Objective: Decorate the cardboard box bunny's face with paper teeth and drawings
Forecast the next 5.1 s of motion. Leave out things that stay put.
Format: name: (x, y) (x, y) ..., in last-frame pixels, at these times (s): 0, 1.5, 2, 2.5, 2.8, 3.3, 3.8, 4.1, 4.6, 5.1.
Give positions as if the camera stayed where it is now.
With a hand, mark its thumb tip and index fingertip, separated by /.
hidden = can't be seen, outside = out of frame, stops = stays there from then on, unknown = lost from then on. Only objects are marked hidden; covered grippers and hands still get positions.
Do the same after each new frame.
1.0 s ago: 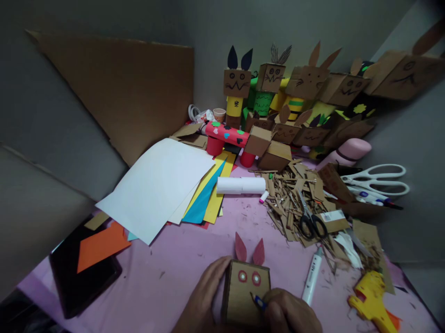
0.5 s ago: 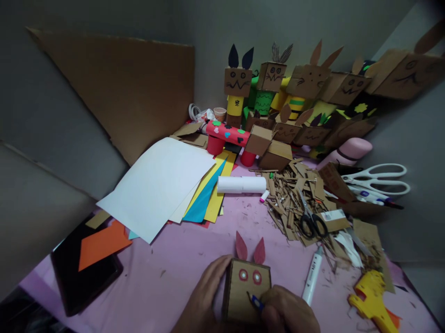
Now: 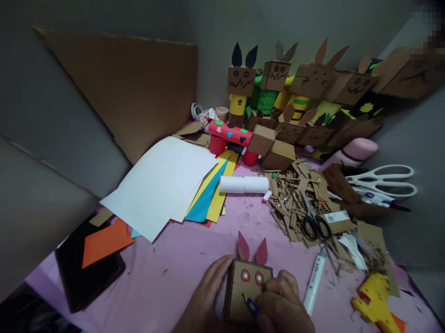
blue pencil: (253, 306) (252, 303) (255, 306) (258, 309) (260, 304) (263, 301) (265, 307) (267, 311) (271, 306) (273, 305)
right hand: (267, 310)/(260, 325) (255, 305)/(259, 316) unknown

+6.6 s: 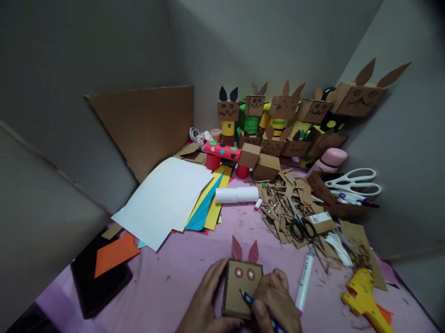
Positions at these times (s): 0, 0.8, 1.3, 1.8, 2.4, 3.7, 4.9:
blue pencil: (253, 304) (249, 301) (251, 303) (251, 301) (256, 298) (265, 300) (248, 300)
right hand: (261, 300)/(258, 316) (258, 296)/(256, 314) (262, 297)/(260, 315) (262, 297)/(258, 314) (265, 291)/(263, 312) (276, 289)/(271, 309) (257, 291)/(255, 313)

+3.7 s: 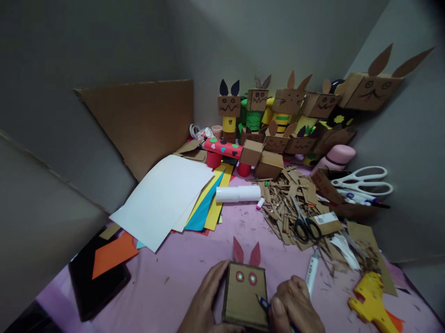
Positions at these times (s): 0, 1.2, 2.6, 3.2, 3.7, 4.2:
blue pencil: (267, 307) (249, 306) (258, 305) (264, 305) (267, 306) (291, 295)
right hand: (279, 296)/(273, 316) (259, 298)/(257, 320) (270, 298)/(267, 322) (277, 298)/(272, 320) (278, 294)/(274, 316) (296, 289)/(289, 299)

